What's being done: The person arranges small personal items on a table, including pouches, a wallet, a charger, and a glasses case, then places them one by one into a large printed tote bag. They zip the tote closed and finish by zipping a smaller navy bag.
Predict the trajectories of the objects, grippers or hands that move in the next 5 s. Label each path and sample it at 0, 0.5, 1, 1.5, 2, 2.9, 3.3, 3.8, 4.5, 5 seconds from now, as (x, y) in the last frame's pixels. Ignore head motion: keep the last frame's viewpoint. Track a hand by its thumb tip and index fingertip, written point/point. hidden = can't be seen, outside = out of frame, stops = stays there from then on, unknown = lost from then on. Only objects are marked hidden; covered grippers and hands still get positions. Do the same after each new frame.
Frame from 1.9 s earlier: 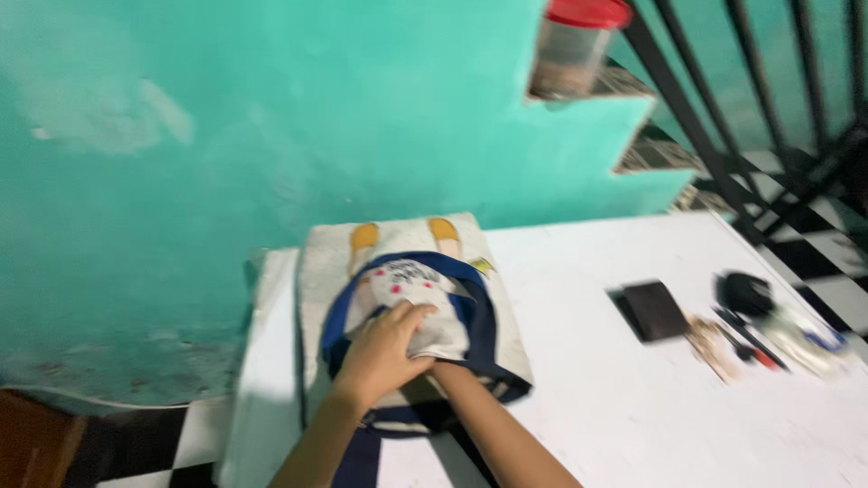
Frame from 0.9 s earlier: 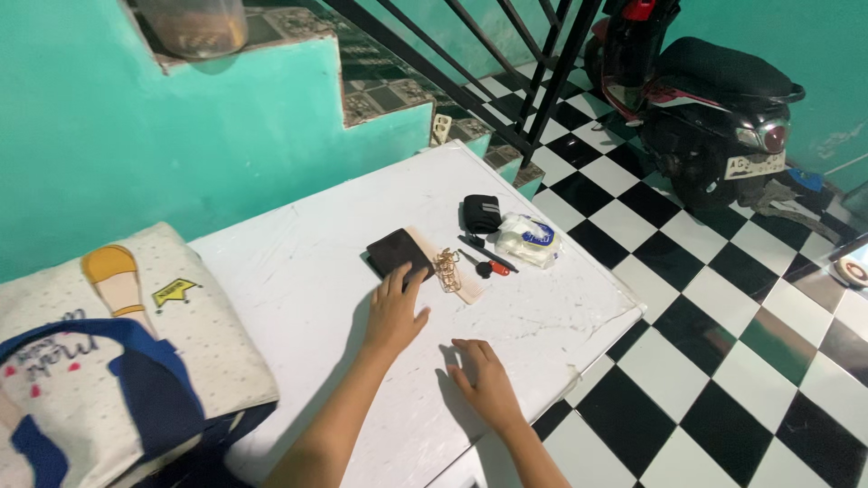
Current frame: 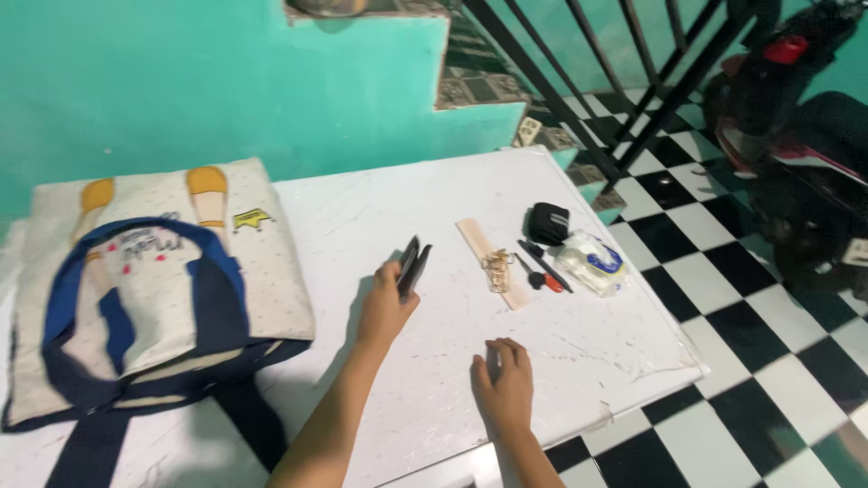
printed tote bag with navy handles: (156, 285) (156, 285) (203, 262) (188, 256) (209, 258) (168, 275) (168, 275) (168, 275) (168, 275) (193, 256)
dark brown wallet: (412, 267) (310, 369) (184, 404) hidden hidden hidden hidden hidden hidden hidden
black pen and red-handled tool: (544, 270) (544, 270) (544, 270) (544, 270) (544, 270) (544, 270) (544, 270) (537, 272) (526, 312) (234, 352)
left hand: (412, 290)/(396, 269) (287, 375)/(284, 345) (39, 358)/(8, 335) outside outside (416, 337)/(412, 294) (408, 350)/(418, 286) (406, 352)/(418, 289) (323, 346)/(325, 335) (57, 360)/(44, 352)
right hand: (478, 359)/(489, 343) (326, 358)/(333, 339) (199, 368)/(216, 384) (129, 297)/(118, 298) (122, 309)/(122, 293) (463, 335)/(466, 326) (548, 304)/(559, 293) (520, 290)/(541, 282) (540, 324)/(543, 317) (281, 355)/(274, 345)

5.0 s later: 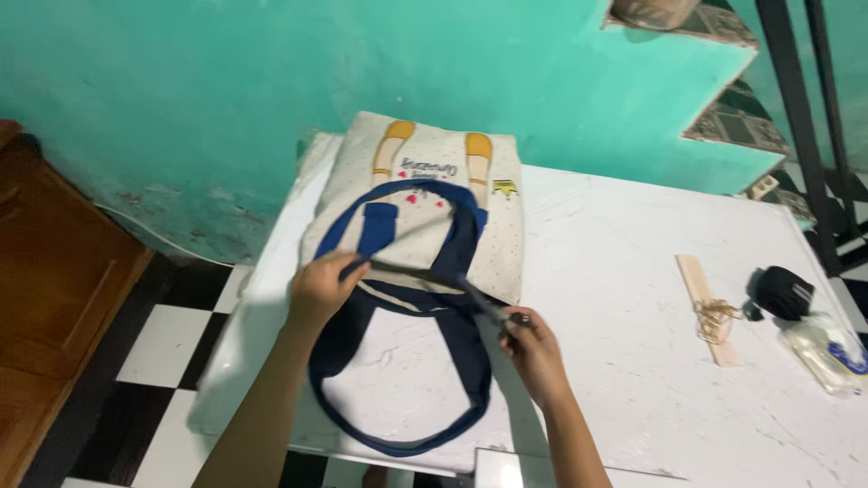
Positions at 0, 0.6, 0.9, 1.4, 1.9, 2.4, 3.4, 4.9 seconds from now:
printed tote bag with navy handles: (418, 214) (419, 204) (423, 210) (422, 208) (415, 223) (401, 217) (395, 220) (413, 213)
left hand: (368, 267)/(359, 258) (364, 197)/(363, 189) (362, 206)/(361, 199) (369, 201)/(367, 194) (434, 262)/(454, 229) (472, 292)/(456, 272) (465, 294)/(454, 275) (380, 256)/(392, 223)
right hand: (510, 325)/(503, 314) (385, 230)/(391, 236) (389, 219)/(392, 212) (385, 225)/(389, 220) (418, 298)/(412, 284) (697, 341)/(731, 334) (684, 328)/(730, 330) (400, 247)/(409, 239)

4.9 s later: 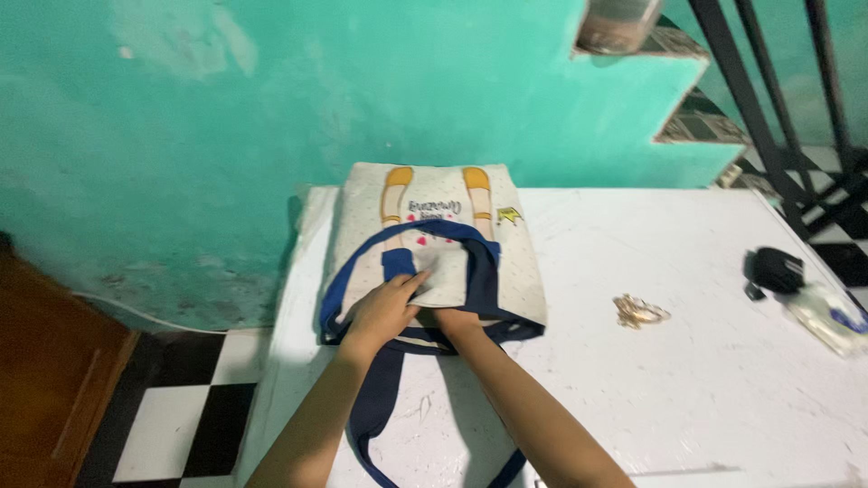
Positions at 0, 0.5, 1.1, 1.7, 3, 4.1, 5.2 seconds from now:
gold hair claw clip: (639, 310) (636, 310) (552, 313) hidden hidden hidden hidden
small black pouch: (777, 270) (777, 270) (777, 270) (777, 270) (777, 270) (777, 270) (614, 301)
white and blue tissue pack: (829, 321) (829, 321) (829, 321) (829, 321) (829, 321) (759, 314) (681, 308)
left hand: (416, 304)/(423, 269) (419, 312)/(417, 285) (421, 274)/(414, 276) (425, 281)/(424, 271) (672, 347)/(657, 320) (675, 321)/(663, 294) (600, 278)/(593, 274)
right hand: (425, 290)/(431, 279) (604, 314)/(616, 296) (566, 330)/(567, 325) (388, 300)/(385, 283) (738, 363)/(744, 345) (710, 302)/(709, 293) (619, 317)/(633, 282)

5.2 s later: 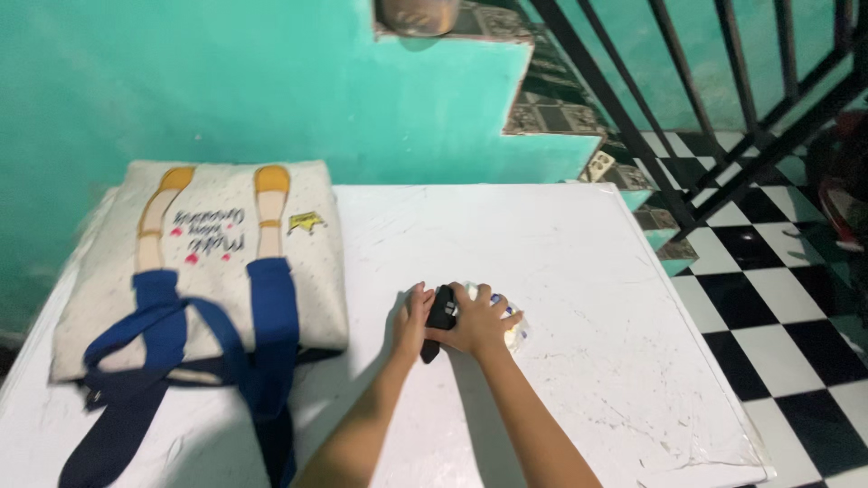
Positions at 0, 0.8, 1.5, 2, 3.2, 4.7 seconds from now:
printed tote bag with navy handles: (210, 268) (222, 269) (167, 269) (159, 261) (200, 265) (210, 252)
small black pouch: (442, 310) (271, 366) outside hidden hidden hidden
white and blue tissue pack: (499, 317) (392, 361) (146, 320) hidden hidden hidden
left hand: (419, 288)/(424, 281) (172, 381)/(154, 353) (56, 287)/(55, 276) (48, 288)/(52, 281) (125, 332)/(122, 317) (52, 248)/outside
right hand: (427, 331)/(452, 290) (345, 365)/(362, 305) (69, 380)/(96, 307) (198, 276)/(225, 257) (224, 327)/(230, 314) (264, 241)/(251, 238)

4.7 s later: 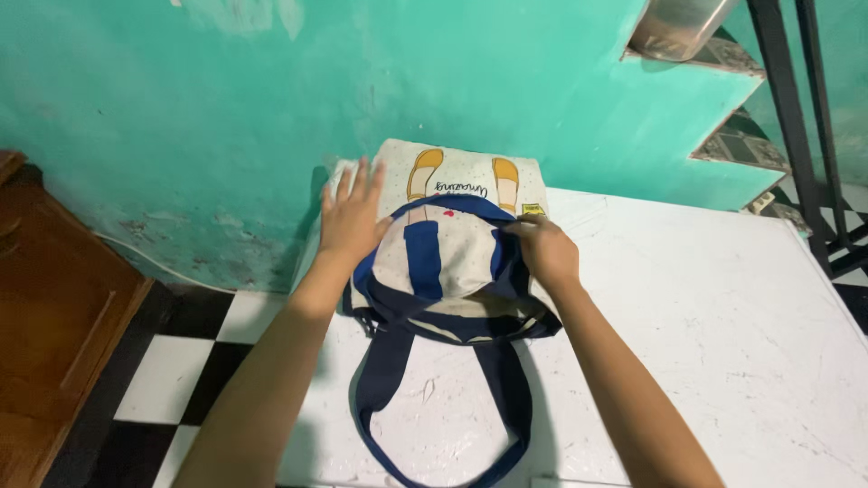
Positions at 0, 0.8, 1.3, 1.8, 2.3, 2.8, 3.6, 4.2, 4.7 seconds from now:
left hand: (392, 214)/(381, 156) (367, 338)/(361, 326) (340, 341)/(342, 328) (326, 342)/(331, 328) (363, 313)/(357, 284) (393, 220)/(373, 204) (414, 207)/(397, 183) (339, 328)/(336, 320) (323, 326)/(324, 314)
right hand: (524, 238)/(509, 232) (380, 345)/(383, 324) (342, 353)/(345, 348) (385, 317)/(373, 343) (409, 235)/(391, 248) (515, 247)/(528, 235) (482, 228)/(500, 208) (444, 318)/(433, 299) (444, 309)/(440, 301)

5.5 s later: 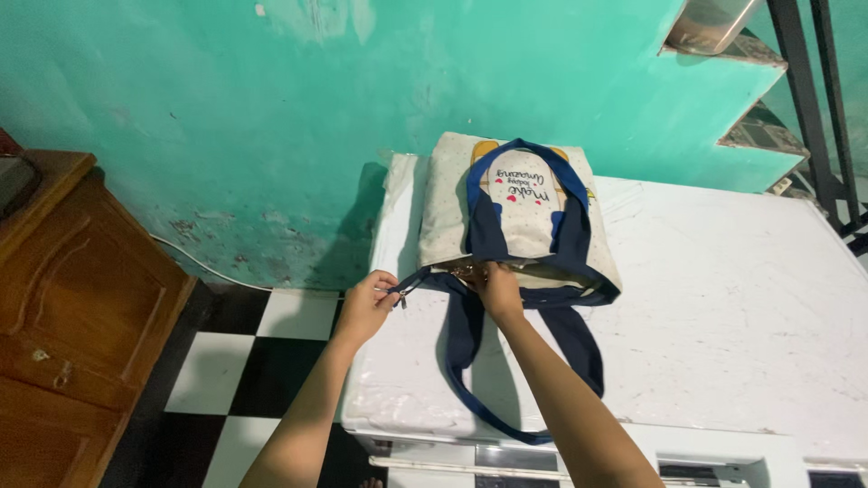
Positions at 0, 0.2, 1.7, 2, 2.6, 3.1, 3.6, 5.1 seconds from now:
printed tote bag with navy handles: (515, 220) (517, 223) (498, 218) (501, 221) (495, 217) (497, 213) (501, 219) (506, 226)
left hand: (397, 298)/(394, 285) (395, 296)/(394, 286) (386, 295)/(385, 287) (386, 296)/(388, 286) (402, 284)/(390, 286) (415, 273)/(413, 252) (471, 312)/(484, 284) (501, 290)/(513, 279)
right hand: (476, 276)/(483, 266) (463, 274)/(473, 262) (420, 292)/(427, 295) (428, 290)/(434, 295) (432, 280)/(439, 286) (508, 289)/(510, 293) (503, 299)/(505, 308) (547, 295)/(551, 310)

